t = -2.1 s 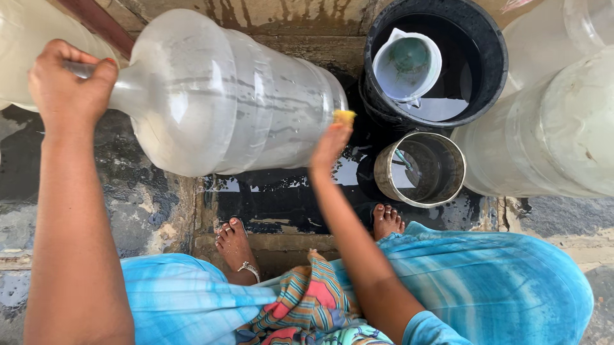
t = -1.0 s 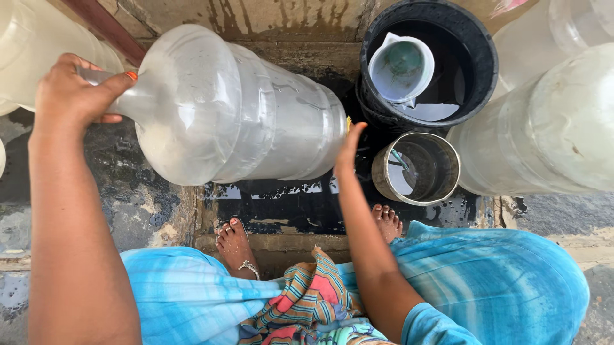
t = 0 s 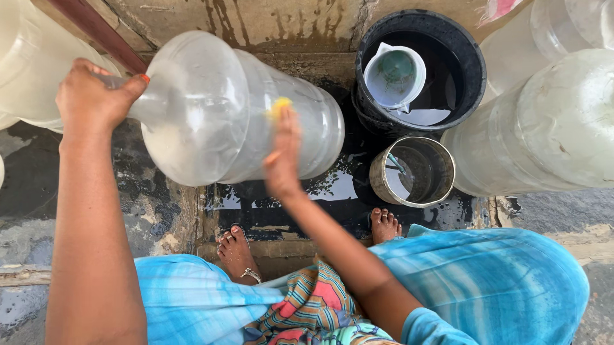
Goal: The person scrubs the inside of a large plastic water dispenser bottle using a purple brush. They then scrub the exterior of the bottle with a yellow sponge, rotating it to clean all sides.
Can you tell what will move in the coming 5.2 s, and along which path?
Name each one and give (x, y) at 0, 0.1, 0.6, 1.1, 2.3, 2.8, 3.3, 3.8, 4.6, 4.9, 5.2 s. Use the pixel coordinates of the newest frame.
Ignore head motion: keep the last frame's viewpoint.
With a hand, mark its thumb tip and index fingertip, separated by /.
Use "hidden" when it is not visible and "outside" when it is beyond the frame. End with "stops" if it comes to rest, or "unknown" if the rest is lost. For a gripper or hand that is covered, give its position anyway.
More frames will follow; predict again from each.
large clear plastic water bottle: (235, 113) (238, 115) (237, 118) (239, 121) (240, 114) (242, 112) (243, 115) (247, 107) (251, 122) (253, 130) (247, 135)
yellow sponge: (280, 110) (238, 128) (309, 114) (276, 85) (274, 106) (255, 88) (260, 121) (298, 101) (355, 136) (293, 96) (288, 113)
left hand: (144, 87)/(103, 81) (146, 86)/(106, 79) (149, 78)/(119, 70) (190, 84)/(160, 56) (183, 80)/(155, 69) (186, 79)/(155, 68) (186, 83)/(156, 71) (178, 86)/(154, 77) (151, 90)/(122, 93) (153, 94)/(124, 97) (151, 99)/(118, 100)
right hand: (279, 155)/(290, 117) (255, 179)/(260, 126) (304, 132)/(318, 110) (267, 127)/(279, 87) (243, 174)/(277, 113) (232, 152)/(245, 97) (250, 175)/(266, 123) (303, 138)/(311, 99) (374, 120)/(338, 124) (295, 121)/(299, 98) (290, 138)/(295, 108)

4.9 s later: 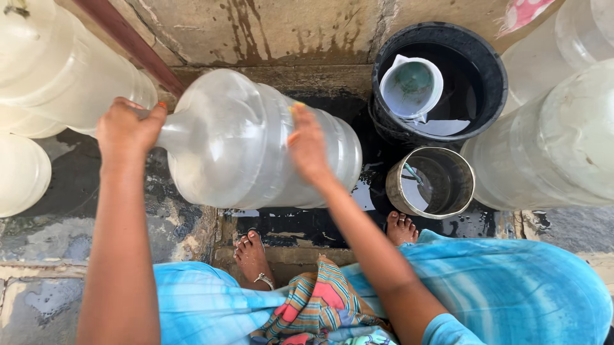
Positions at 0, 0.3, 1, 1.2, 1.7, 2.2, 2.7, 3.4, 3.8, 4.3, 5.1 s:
large clear plastic water bottle: (257, 142) (251, 147) (248, 146) (245, 147) (246, 130) (244, 126) (248, 130) (237, 143) (237, 138) (235, 135) (233, 122)
yellow sponge: (297, 108) (290, 125) (297, 127) (355, 145) (293, 131) (250, 124) (335, 135) (229, 80) (191, 160) (310, 113) (335, 125)
left hand: (160, 108)/(134, 111) (159, 113)/(129, 114) (159, 101)/(140, 88) (175, 105)/(155, 87) (160, 99)/(143, 100) (158, 95)/(139, 96) (180, 102)/(154, 80) (190, 102)/(170, 96) (181, 98)/(162, 94) (172, 104)/(154, 99) (131, 115)/(121, 115)
right hand: (298, 133)/(303, 110) (292, 150)/(298, 120) (288, 172)/(302, 138) (352, 144)/(357, 137) (284, 172)/(299, 135) (261, 185)/(265, 135) (334, 150)/(340, 135) (221, 120)/(228, 97) (173, 221)/(164, 178) (308, 144)/(316, 114) (312, 142)/(330, 122)

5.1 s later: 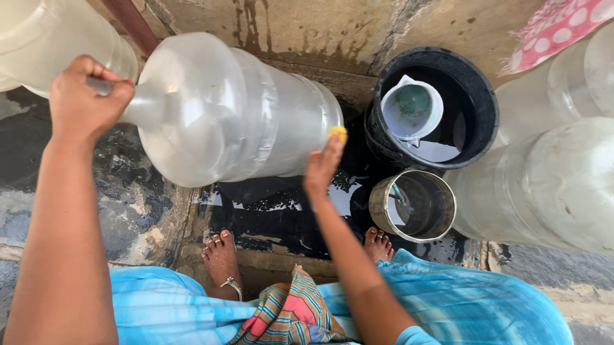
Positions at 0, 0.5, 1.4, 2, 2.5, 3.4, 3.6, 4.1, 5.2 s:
large clear plastic water bottle: (233, 113) (250, 139) (206, 131) (216, 125) (221, 121) (225, 126) (222, 128) (203, 130) (190, 124)
yellow sponge: (338, 135) (355, 143) (298, 111) (300, 128) (297, 157) (295, 159) (296, 147) (297, 127) (264, 151)
left hand: (123, 88)/(111, 86) (141, 110)/(114, 115) (277, 118)/(269, 99) (283, 109)/(275, 95) (283, 108)/(275, 94) (282, 109)/(275, 98) (281, 110)/(274, 99) (275, 112)/(268, 100) (262, 94)/(264, 100)
right hand: (312, 148)/(333, 130) (340, 140)/(349, 136) (308, 130)/(301, 113) (319, 144)/(294, 136) (315, 153)/(291, 144) (305, 153)/(297, 152) (318, 153)/(293, 151) (326, 124)/(291, 123) (264, 176)/(262, 147)

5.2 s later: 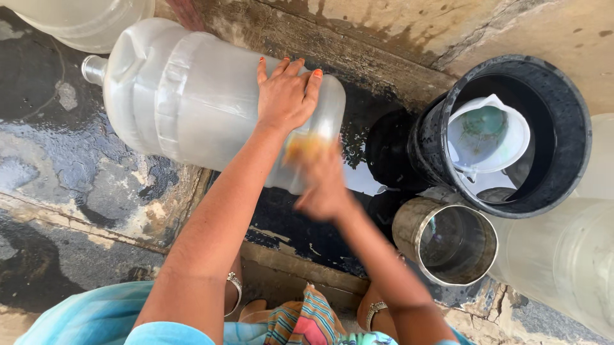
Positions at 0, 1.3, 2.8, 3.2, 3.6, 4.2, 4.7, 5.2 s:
large clear plastic water bottle: (219, 101) (274, 153) (293, 154) (294, 144) (298, 148) (303, 151) (295, 142) (307, 136)
yellow sponge: (305, 149) (354, 146) (344, 150) (417, 142) (333, 123) (374, 125) (369, 123) (255, 178)
left hand: (316, 76)/(313, 80) (208, 140)/(161, 119) (199, 128)/(189, 107) (192, 136)/(183, 123) (213, 126)/(192, 112) (216, 124)/(196, 111) (209, 121)/(191, 111) (216, 113)/(199, 104)
right hand: (301, 180)/(303, 142) (327, 166)/(361, 133) (307, 182)/(339, 154) (389, 134)/(420, 142) (285, 155)/(314, 119) (317, 127)/(359, 106) (328, 151)/(356, 122) (246, 221)/(253, 178)

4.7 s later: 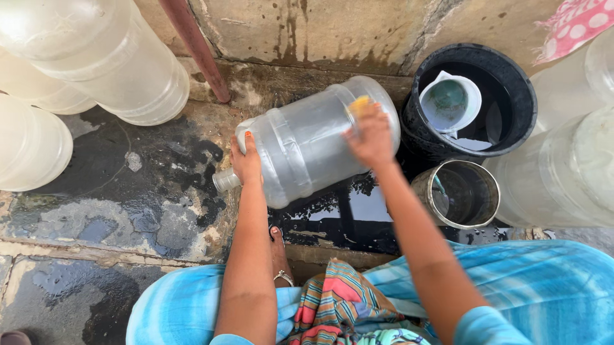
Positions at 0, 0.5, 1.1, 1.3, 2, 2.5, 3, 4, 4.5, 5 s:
yellow sponge: (361, 106) (289, 169) (405, 118) (403, 110) (390, 113) (357, 141) (404, 120) (285, 137) (327, 129) (370, 121)
left hand: (249, 136)/(233, 136) (253, 131)/(237, 132) (251, 146)/(237, 144) (260, 139)/(240, 131) (260, 130)/(242, 126) (254, 126)/(240, 122) (258, 143)/(237, 130) (257, 134)/(237, 126) (254, 134)/(237, 126) (251, 128)/(238, 123)
right hand: (339, 132)/(352, 110) (288, 204)/(287, 170) (397, 110)/(406, 114) (385, 109)/(407, 106) (364, 136)/(392, 110) (341, 171)/(359, 140) (396, 114)/(406, 121) (273, 168)/(280, 138) (297, 106)/(315, 103) (342, 157)/(353, 124)

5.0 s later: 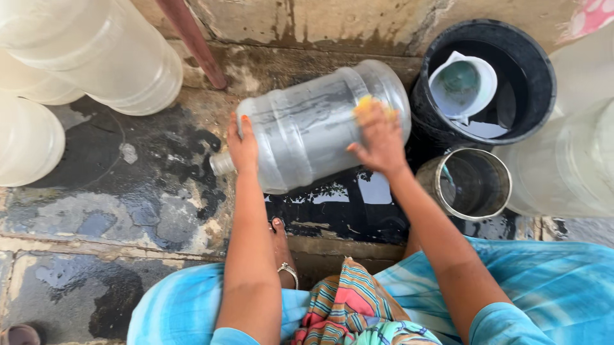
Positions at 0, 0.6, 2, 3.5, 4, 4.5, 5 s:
large clear plastic water bottle: (317, 127) (315, 126) (317, 136) (321, 137) (319, 136) (319, 134) (319, 141)
yellow sponge: (372, 108) (346, 151) (402, 105) (288, 131) (399, 109) (381, 141) (411, 119)
left hand: (245, 119)/(232, 113) (243, 118)/(231, 113) (260, 128)/(232, 128) (258, 133)/(231, 130) (255, 127)/(232, 125) (255, 124)/(235, 122) (256, 138)/(230, 140)
right hand: (343, 148)/(354, 112) (332, 182)/(338, 153) (369, 123)/(407, 98) (270, 165)/(284, 133) (356, 129)/(387, 104) (351, 171)/(364, 143) (399, 112)/(413, 114)

